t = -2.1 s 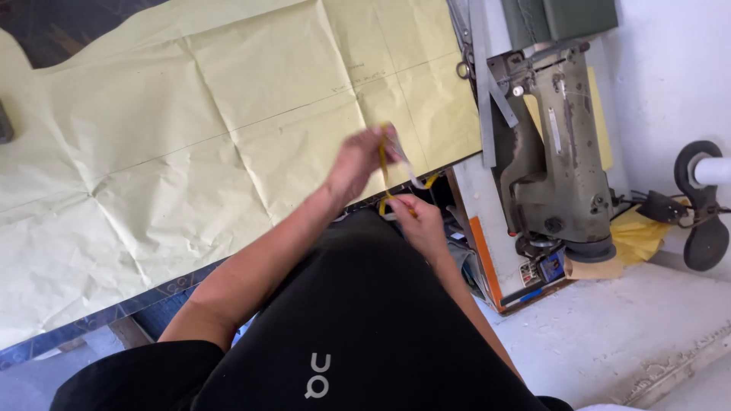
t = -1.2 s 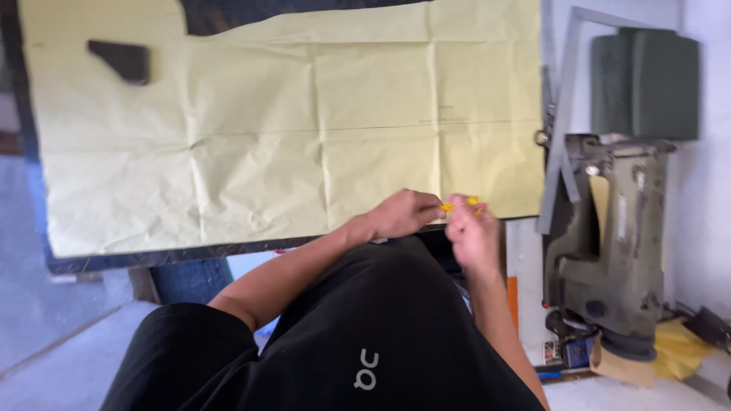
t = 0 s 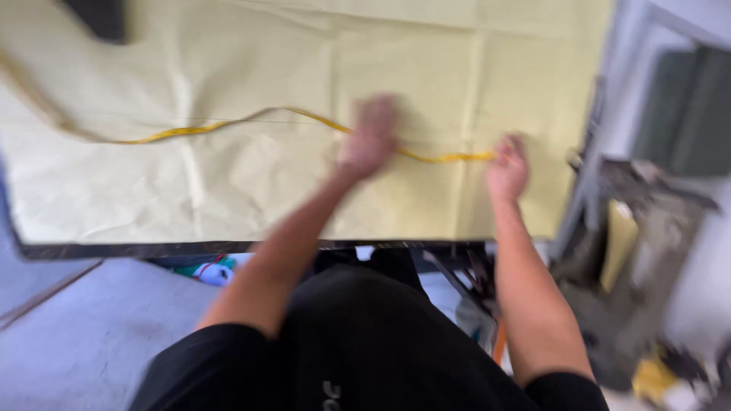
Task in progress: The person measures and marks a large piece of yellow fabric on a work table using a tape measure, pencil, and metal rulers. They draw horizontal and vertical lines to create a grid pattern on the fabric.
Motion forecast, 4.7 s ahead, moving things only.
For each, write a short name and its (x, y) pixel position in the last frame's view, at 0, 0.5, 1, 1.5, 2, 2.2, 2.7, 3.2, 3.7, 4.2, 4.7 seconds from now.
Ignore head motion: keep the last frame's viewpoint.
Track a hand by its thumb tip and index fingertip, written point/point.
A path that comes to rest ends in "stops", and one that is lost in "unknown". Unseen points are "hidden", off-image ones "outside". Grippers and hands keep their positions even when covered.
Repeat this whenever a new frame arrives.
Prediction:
yellow tape measure: (257, 115) (270, 127) (295, 130) (353, 140) (377, 138) (379, 137) (380, 136) (378, 138) (429, 94) (430, 91) (422, 92)
orange pencil: (524, 173) (512, 154) (514, 163) (552, 152) (548, 107) (547, 107) (546, 108) (543, 105) stops
left hand: (388, 138)/(387, 106) (187, 104)/(148, 75) unknown
right hand: (505, 150)/(510, 138) (510, 144)/(518, 130) (504, 155)/(507, 153) (527, 146)/(525, 140) (533, 103)/(531, 106) stops

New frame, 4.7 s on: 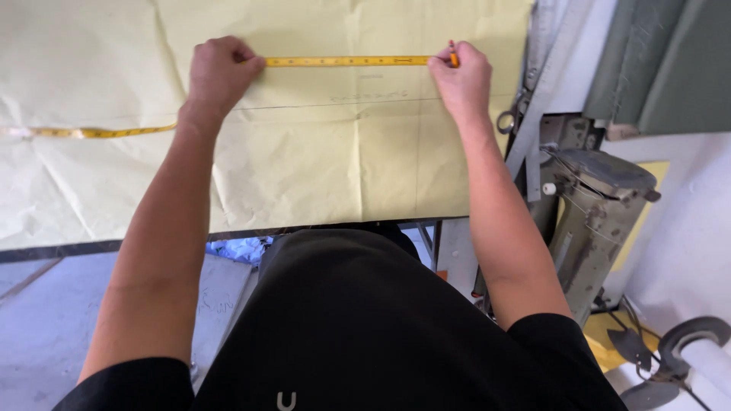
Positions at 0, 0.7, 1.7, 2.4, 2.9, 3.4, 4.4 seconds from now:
yellow tape measure: (291, 62) (190, 116) (191, 114) (157, 62) (58, 75) (71, 74) (84, 74)
orange pencil: (453, 55) (318, 72) (322, 84) (269, 103) (264, 104) (156, 73) (86, 92)
left hand: (257, 63)/(255, 66) (260, 63)/(257, 68) (260, 59)/(259, 64) (148, 67)/(157, 66) (19, 74)/(14, 82) (13, 74)/(10, 83) (27, 69)/(23, 76)
right hand: (438, 60)/(441, 67) (298, 69)/(293, 60) (307, 86)/(299, 95) (257, 91)/(254, 74) (251, 90)/(252, 72) (140, 67)/(132, 48) (68, 92)/(72, 107)

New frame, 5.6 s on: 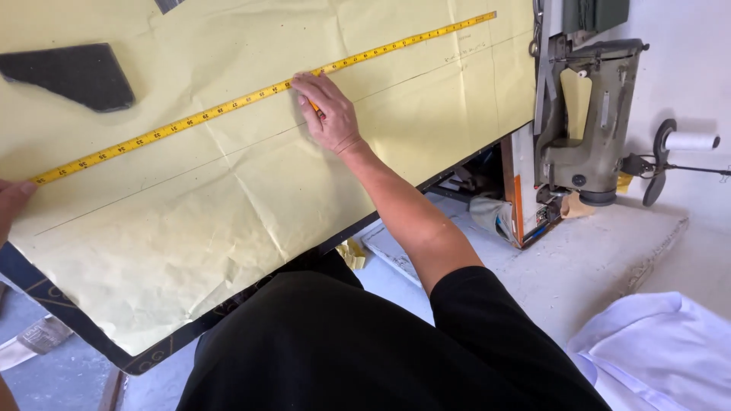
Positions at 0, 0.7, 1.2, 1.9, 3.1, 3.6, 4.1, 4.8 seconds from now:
yellow tape measure: (217, 112) (177, 120) (181, 117) (204, 106) (191, 110) (217, 106) (299, 78) (390, 46)
orange pencil: (316, 108) (298, 103) (298, 95) (112, 147) (72, 165) (106, 204) (436, 136) (497, 11)
left hand: (46, 176)/(35, 194) outside (4, 177)/outside (8, 174)/(2, 188) (9, 172)/(6, 184) (10, 175)/(3, 182) unknown
right hand: (303, 96)/(293, 82) (286, 95)/(277, 82) (288, 89)/(278, 78) (93, 152)/(80, 156) (45, 168)/(35, 173) (88, 211)/(108, 234) (428, 133)/(422, 129) (492, 14)/(494, 13)

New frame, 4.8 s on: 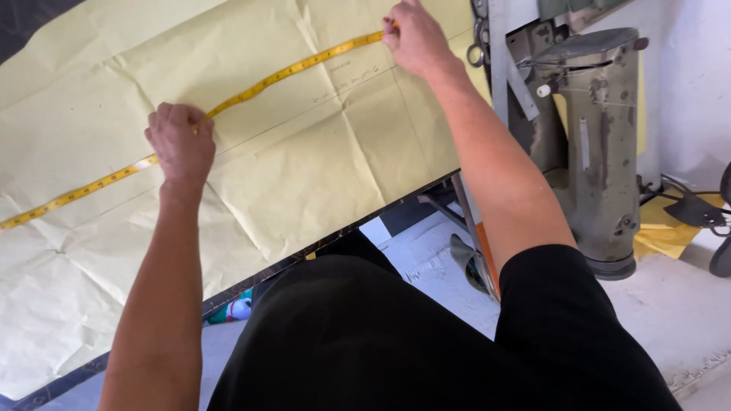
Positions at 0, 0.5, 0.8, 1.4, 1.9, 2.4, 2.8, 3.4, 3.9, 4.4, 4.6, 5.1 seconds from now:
yellow tape measure: (223, 106) (257, 159) (275, 176) (273, 171) (277, 170) (277, 172) (266, 174) (267, 175) (269, 173) (268, 174) (261, 178) (191, 216)
orange pencil: (394, 25) (409, 68) (439, 103) (438, 103) (441, 104) (440, 105) (437, 102) (337, 159) (335, 161) (324, 195) (317, 195) (312, 204)
left hand: (206, 119)/(202, 116) (241, 174)/(240, 172) (259, 188)/(258, 196) (254, 182)/(254, 192) (258, 182)/(256, 191) (257, 182)/(257, 193) (249, 186)/(251, 199) (249, 188)/(251, 190) (251, 185)/(250, 187) (251, 185)/(251, 186) (249, 185)/(250, 186) (179, 221)/(181, 225)
right hand: (387, 30)/(390, 29) (403, 72)/(404, 68) (423, 100)/(425, 103) (421, 104)/(424, 105) (425, 103)/(427, 106) (424, 104)/(427, 107) (417, 106)/(422, 106) (318, 161)/(316, 159) (318, 162)/(314, 164) (304, 185)/(296, 177) (302, 181)/(292, 171) (294, 188)/(286, 181)

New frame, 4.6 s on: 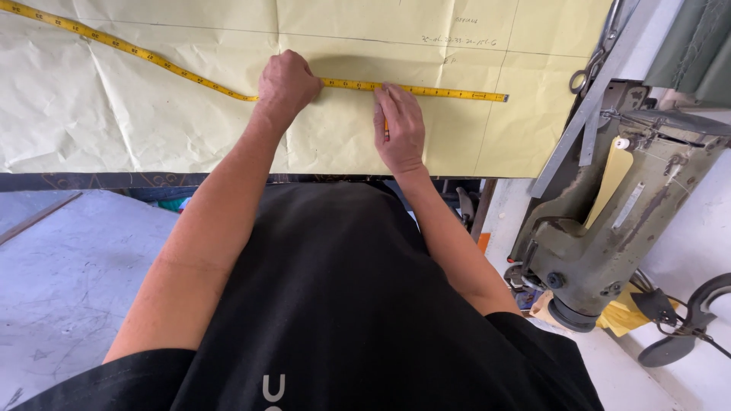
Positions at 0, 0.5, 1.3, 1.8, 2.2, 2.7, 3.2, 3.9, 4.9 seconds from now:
yellow tape measure: (333, 83) (246, 80) (197, 76) (193, 77) (195, 78) (154, 73) (66, 69) (109, 72) (144, 81)
orange pencil: (386, 127) (377, 133) (262, 101) (210, 93) (206, 94) (185, 109) (166, 102) outside (10, 89)
left hand: (311, 85)/(309, 87) (227, 80)/(224, 86) (161, 74)/(154, 83) (161, 75)/(154, 81) (161, 74)/(154, 80) (137, 78)/(139, 78) outside outside outside
right hand: (380, 106)/(376, 90) (371, 108)/(365, 98) (245, 84)/(244, 80) (191, 86)/(186, 83) (194, 90)/(189, 99) (172, 93)/(164, 79) (157, 89)/(154, 76) outside outside

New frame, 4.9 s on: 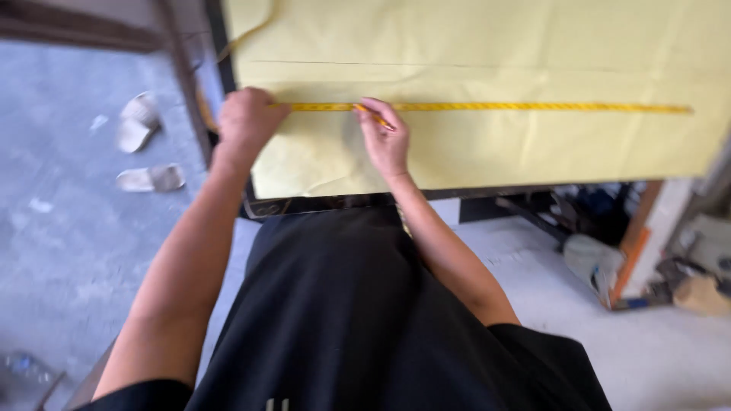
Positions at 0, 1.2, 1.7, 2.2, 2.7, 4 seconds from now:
yellow tape measure: (434, 106) (410, 103) (400, 102) (401, 102) (416, 103) (490, 149)
orange pencil: (378, 119) (352, 117) (332, 114) (321, 114) (375, 138) (514, 181)
left hand: (287, 106)/(274, 106) (289, 103)/(275, 114) (292, 102)/(273, 115) (292, 102)/(273, 116) (328, 151)/(326, 152) (497, 123)/(494, 137)
right hand: (363, 109)/(361, 97) (336, 111)/(330, 111) (314, 108)/(307, 108) (306, 108)/(299, 110) (363, 127)/(343, 133) (507, 177)/(498, 189)

